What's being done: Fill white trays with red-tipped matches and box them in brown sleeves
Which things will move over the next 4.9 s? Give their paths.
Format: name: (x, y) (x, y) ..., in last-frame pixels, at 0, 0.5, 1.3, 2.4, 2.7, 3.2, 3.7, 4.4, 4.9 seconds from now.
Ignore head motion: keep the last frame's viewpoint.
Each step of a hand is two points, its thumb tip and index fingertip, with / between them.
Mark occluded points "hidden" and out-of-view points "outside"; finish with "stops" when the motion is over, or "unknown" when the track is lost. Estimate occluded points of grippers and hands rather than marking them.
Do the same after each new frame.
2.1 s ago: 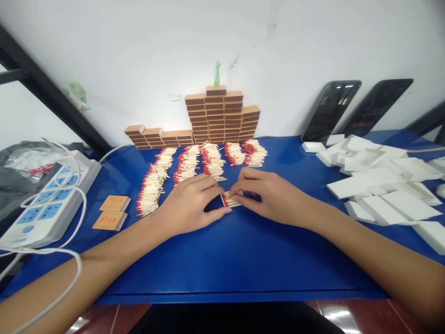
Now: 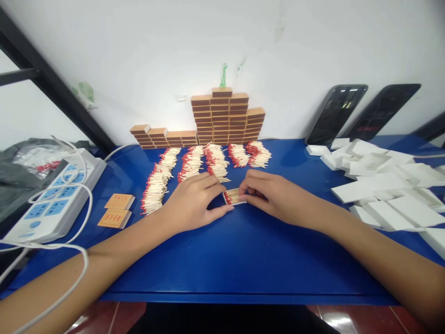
white tray filled with matches: (235, 197) (235, 197) (235, 197) (235, 197) (235, 197) (239, 190) (242, 185) (259, 165) (244, 178)
brown matchbox sleeve: (114, 219) (114, 219) (114, 219) (114, 219) (114, 219) (114, 219) (99, 217) (225, 193) (215, 177)
pinch of red-tipped matches: hidden hidden (251, 172) (234, 195) hidden hidden hidden hidden hidden
left hand: (233, 206)/(225, 195) (234, 207)/(226, 195) (234, 208)/(226, 196) (234, 208)/(226, 197) (233, 207)/(226, 196) (136, 187)/(115, 177) (119, 212)/(109, 194) (240, 214)/(218, 190) (237, 192)/(211, 173)
right hand: (242, 195)/(243, 199) (249, 178)/(249, 182) (257, 172)/(262, 176) (237, 196)/(238, 196) (236, 204)/(237, 191) (244, 197)/(243, 187) (246, 193)/(247, 183) (259, 174)/(265, 164) (244, 190)/(253, 180)

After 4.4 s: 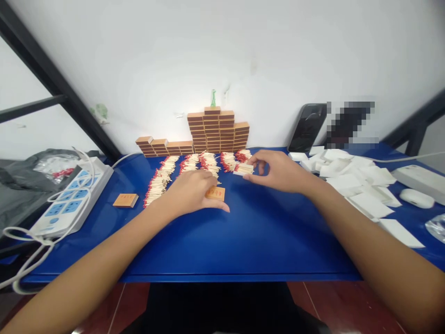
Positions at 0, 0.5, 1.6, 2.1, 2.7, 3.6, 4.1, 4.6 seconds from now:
white tray filled with matches: (243, 170) (228, 180) (225, 183) (227, 183) hidden hidden hidden hidden
brown matchbox sleeve: (216, 194) (207, 180) (206, 181) (215, 186) (209, 168) (169, 139) stops
left hand: (228, 211)/(210, 191) (224, 192)/(204, 178) (225, 199)/(205, 179) (231, 203)/(216, 177) (216, 179)/(208, 164) (173, 143)/(168, 139) (179, 140)/(172, 138) (157, 126)/(146, 122)
right hand: (244, 177)/(250, 169) (230, 190)/(238, 181) (227, 193)/(228, 179) (223, 192)/(225, 180) (218, 193)/(214, 158) (231, 180)/(226, 180) stops

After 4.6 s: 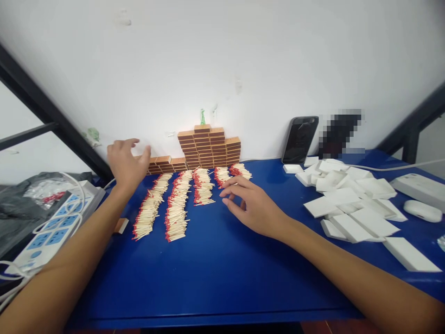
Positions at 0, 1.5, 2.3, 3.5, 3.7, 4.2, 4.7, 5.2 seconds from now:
white matchbox tray: (293, 169) (293, 169) (293, 169) (293, 169) (293, 169) (289, 171) (216, 212) (212, 212)
left hand: (150, 147)/(140, 142) (143, 160)/(129, 160) (146, 170)/(144, 164) (144, 166)/(124, 148) (161, 168)/(159, 152) (204, 212)/(203, 209) (214, 226)/(207, 210) (215, 229)/(208, 219)
right hand: (227, 200)/(222, 202) (205, 195)/(198, 184) (154, 172)/(161, 159) (165, 176)/(162, 171) (217, 168)/(217, 171) (281, 170)/(289, 173) (215, 206)/(227, 214) (243, 187)/(244, 189)

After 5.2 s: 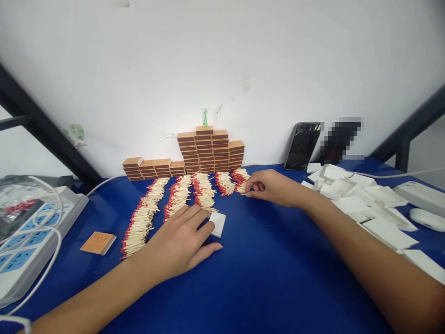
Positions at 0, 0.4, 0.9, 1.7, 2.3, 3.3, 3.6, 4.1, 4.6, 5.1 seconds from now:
pinch of red-tipped matches: hidden (245, 193) (245, 195) (243, 199) (212, 215) (218, 234) stops
left hand: (220, 244)/(211, 231) (218, 241)/(209, 235) (216, 241)/(215, 217) (215, 234)/(211, 219) (214, 229)/(208, 220) (216, 234)/(211, 217) (218, 240)/(213, 223) stops
right hand: (248, 195)/(247, 197) (248, 194)/(246, 196) (246, 195)/(253, 198) (247, 201)/(254, 206) (219, 219)/(223, 219) (239, 188)/(241, 192) (238, 193)/(233, 194) (249, 191)/(248, 192) (248, 193)/(246, 194) (248, 196)/(250, 198)

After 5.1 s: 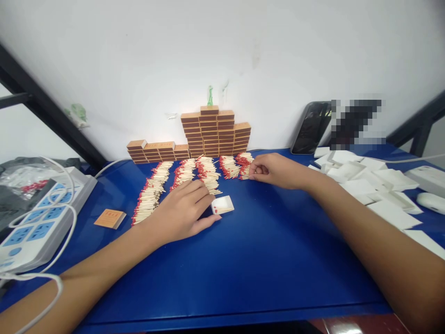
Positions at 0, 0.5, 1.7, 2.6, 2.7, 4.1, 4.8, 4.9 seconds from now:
pinch of red-tipped matches: (247, 176) (247, 178) (244, 179) (222, 206) (222, 206) hidden hidden hidden
right hand: (251, 178)/(253, 180) (250, 181)/(254, 182) (252, 184)/(256, 185) (233, 186)/(236, 189) (237, 181)/(237, 182) (239, 183)/(237, 183) (240, 181)/(240, 185) (241, 180)/(243, 184)

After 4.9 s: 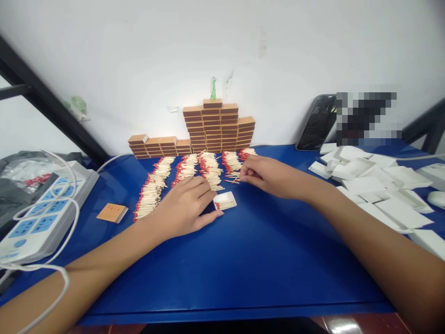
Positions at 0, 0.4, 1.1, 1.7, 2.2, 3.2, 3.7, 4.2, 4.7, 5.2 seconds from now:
pinch of red-tipped matches: (233, 181) (231, 181) (231, 183) (224, 201) hidden hidden hidden hidden hidden hidden
pinch of red-tipped matches: hidden hidden hidden hidden (235, 181) (234, 183) (227, 189) (227, 187) (229, 187) hidden
right hand: (243, 176)/(245, 180) (234, 177)/(236, 181) (235, 181)/(239, 186) (230, 196)/(231, 201) (240, 179)/(240, 181) (241, 180)/(243, 183) (233, 188)/(239, 193) (234, 186)/(237, 188) (234, 186)/(240, 192) (230, 184)/(234, 187)

